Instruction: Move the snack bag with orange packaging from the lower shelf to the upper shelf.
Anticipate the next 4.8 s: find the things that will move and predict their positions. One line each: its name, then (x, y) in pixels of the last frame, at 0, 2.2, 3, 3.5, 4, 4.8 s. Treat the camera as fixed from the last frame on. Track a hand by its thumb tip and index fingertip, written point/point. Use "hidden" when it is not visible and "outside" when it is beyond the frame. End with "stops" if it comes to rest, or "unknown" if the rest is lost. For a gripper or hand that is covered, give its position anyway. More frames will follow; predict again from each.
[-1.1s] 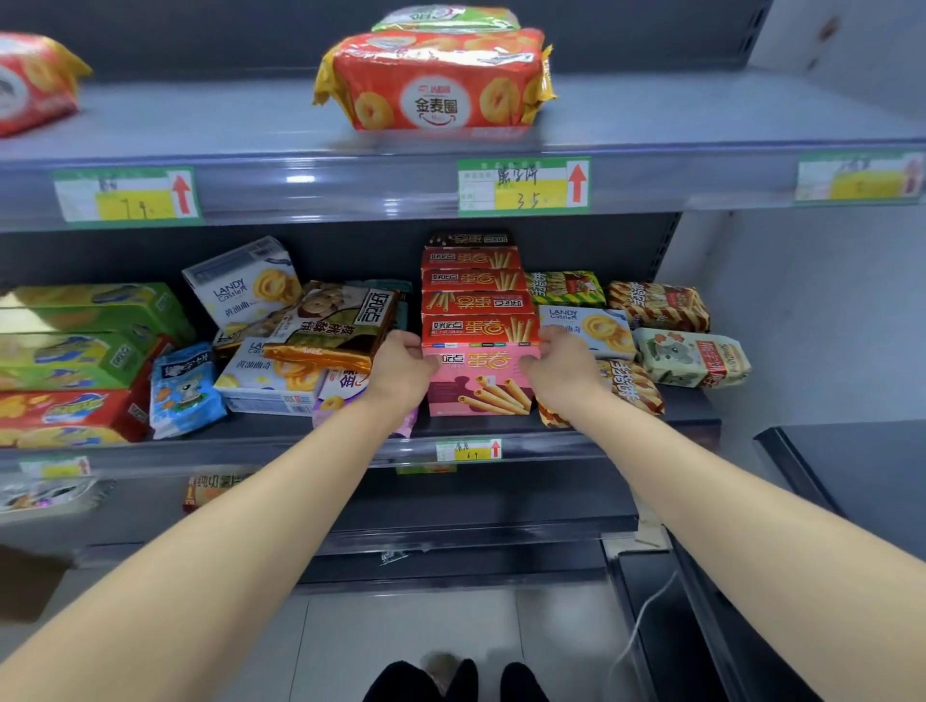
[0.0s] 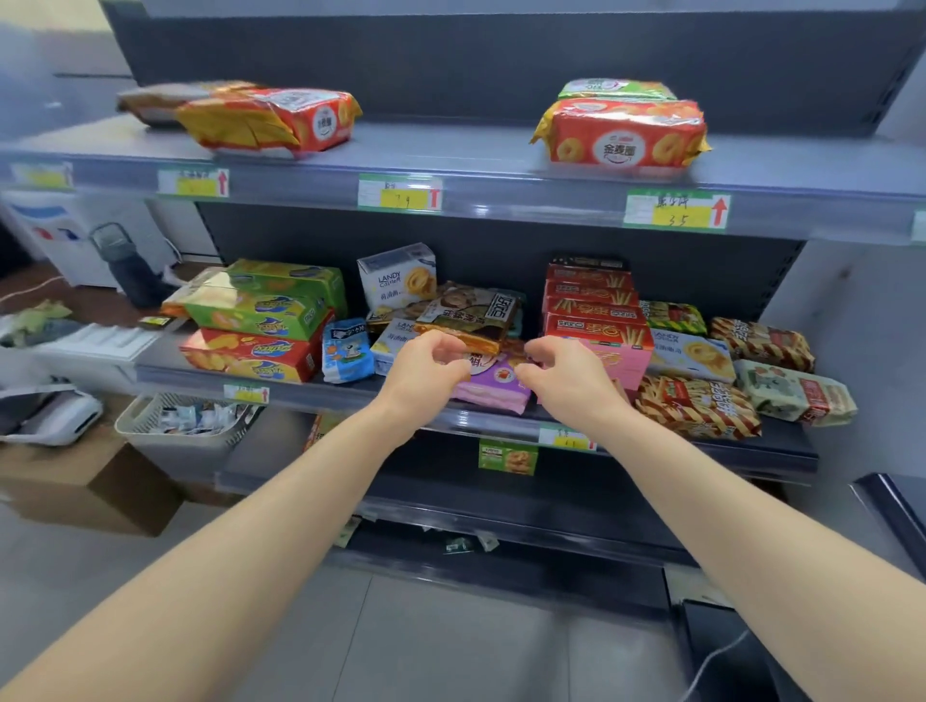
orange walnut cookie bag: (470, 314) (438, 329) (299, 103) outside outside (302, 65)
left hand: (466, 355)/(466, 341) (397, 317)/(388, 310) (209, 96)/(195, 105) outside outside (236, 66)/(239, 62)
right hand: (519, 360)/(526, 333) (454, 341)/(474, 341) (327, 94)/(316, 44) outside outside (309, 69)/(328, 54)

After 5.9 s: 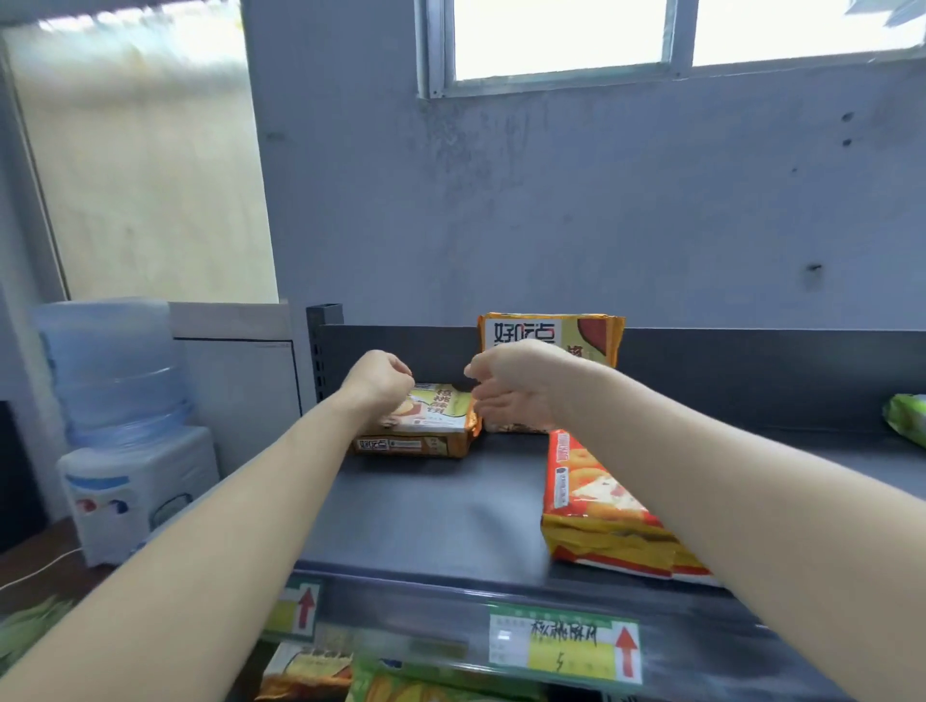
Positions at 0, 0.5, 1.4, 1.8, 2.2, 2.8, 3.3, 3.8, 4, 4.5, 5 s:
orange walnut cookie bag: (420, 420) (404, 414) (536, 354) (543, 386) stops
left hand: (404, 379)/(416, 379) (380, 404)/(372, 408) (489, 358)/(476, 335) (479, 391)/(485, 372) (487, 391)/(488, 370) (525, 360)/(536, 346) outside outside outside outside outside/(619, 647)
right hand: (464, 376)/(469, 376) (442, 414)/(464, 412) (585, 366)/(583, 367) (599, 401)/(599, 408) (604, 396)/(605, 402) (615, 368)/(604, 362) outside/(879, 560) outside outside outside (687, 701)/(682, 701)

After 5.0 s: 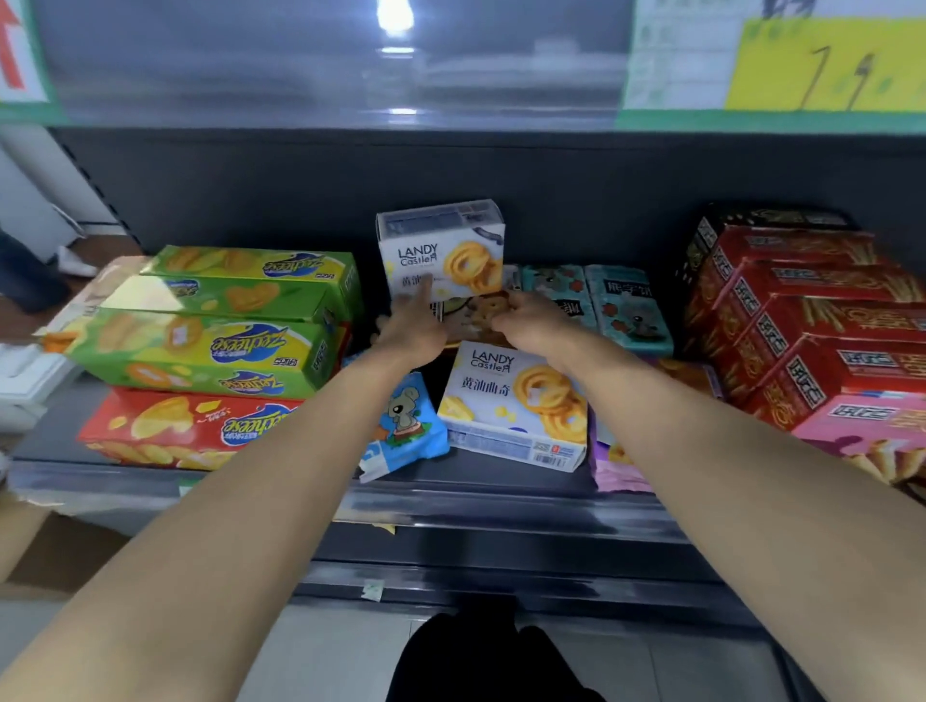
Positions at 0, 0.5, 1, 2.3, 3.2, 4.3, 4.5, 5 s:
orange walnut cookie bag: (466, 316) (465, 317) (474, 311) (451, 496) hidden outside outside outside
white Landy Castle cookie box: (441, 252) (451, 245) (464, 237) (463, 297) stops
left hand: (444, 326)/(435, 282) (426, 313)/(437, 292) (423, 303)/(440, 296) (343, 595)/(280, 499) unknown
right hand: (482, 313)/(486, 319) (492, 294)/(503, 307) (514, 290)/(510, 300) (528, 522)/(555, 479) unknown

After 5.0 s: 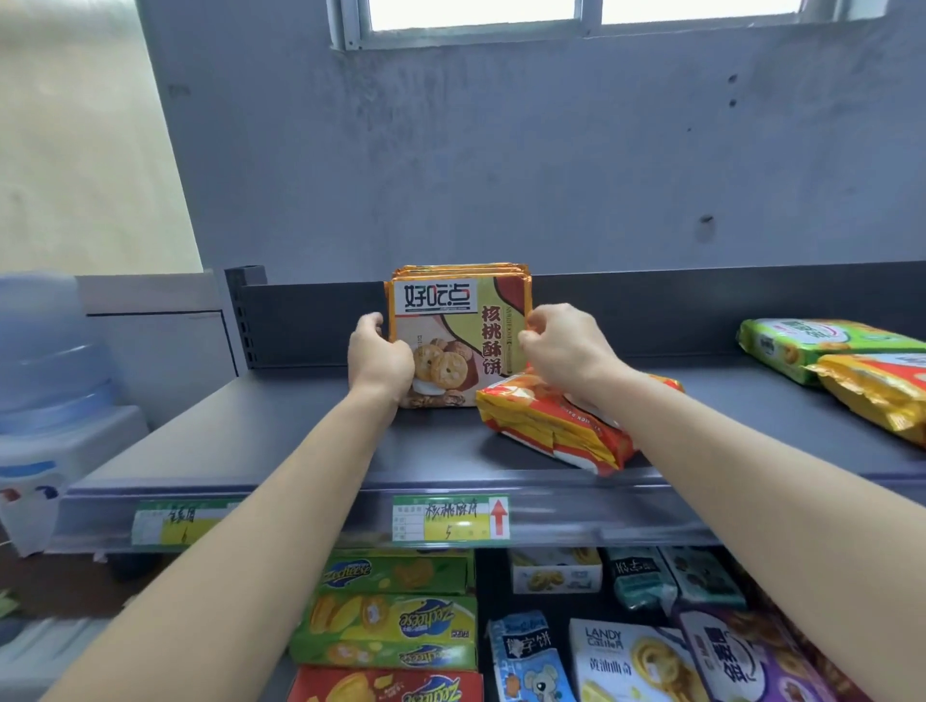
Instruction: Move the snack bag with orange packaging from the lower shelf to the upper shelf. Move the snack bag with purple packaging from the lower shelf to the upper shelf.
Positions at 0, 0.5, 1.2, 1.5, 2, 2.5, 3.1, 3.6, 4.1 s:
left hand: (392, 343)/(380, 309) (700, 458)/(740, 443) outside outside outside outside outside outside (174, 652)/(191, 632)
right hand: (525, 324)/(519, 324) (724, 461)/(697, 432) outside outside outside outside outside outside/(285, 672) (206, 656)/(223, 632)

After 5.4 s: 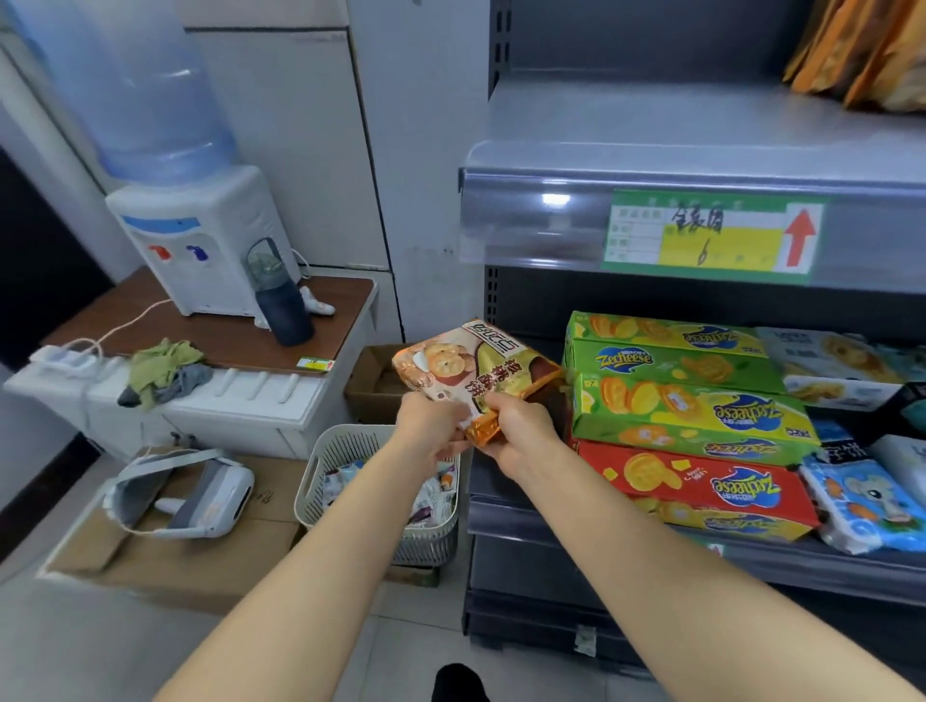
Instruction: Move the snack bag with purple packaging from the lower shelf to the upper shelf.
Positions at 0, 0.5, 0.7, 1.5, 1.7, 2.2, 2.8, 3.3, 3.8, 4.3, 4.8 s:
orange walnut cookie bag: (475, 371) (587, 470) (760, 531) outside outside outside outside stops
left hand: (467, 410)/(450, 403) (573, 508)/(505, 502) (770, 617)/(673, 608) outside outside outside outside outside outside unknown
right hand: (477, 402)/(480, 398) (683, 521)/(691, 492) outside outside outside outside outside outside outside unknown

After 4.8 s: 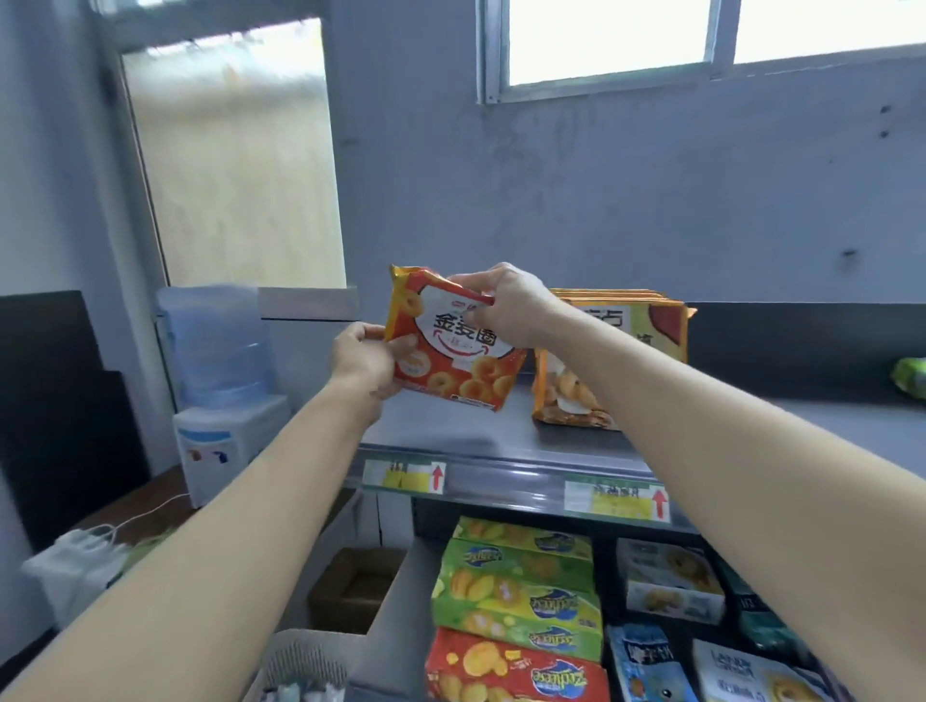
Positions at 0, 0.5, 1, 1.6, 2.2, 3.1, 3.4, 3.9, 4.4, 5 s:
red-orange ring biscuit bag: (456, 339) (434, 342) (441, 340) (449, 332) stops
red-orange ring biscuit bag: outside outside outside outside outside outside outside outside (487, 321) (425, 349)
left hand: (414, 338)/(396, 335) (403, 343)/(400, 342) (407, 346)/(408, 342) (453, 308)/(454, 295) outside outside outside outside (423, 339)/(415, 313) (387, 360)/(391, 338)
right hand: (462, 306)/(434, 279) (450, 324)/(483, 303) (470, 333)/(461, 320) (468, 324)/(486, 299) outside outside outside outside (526, 331)/(519, 315) (460, 364)/(461, 350)

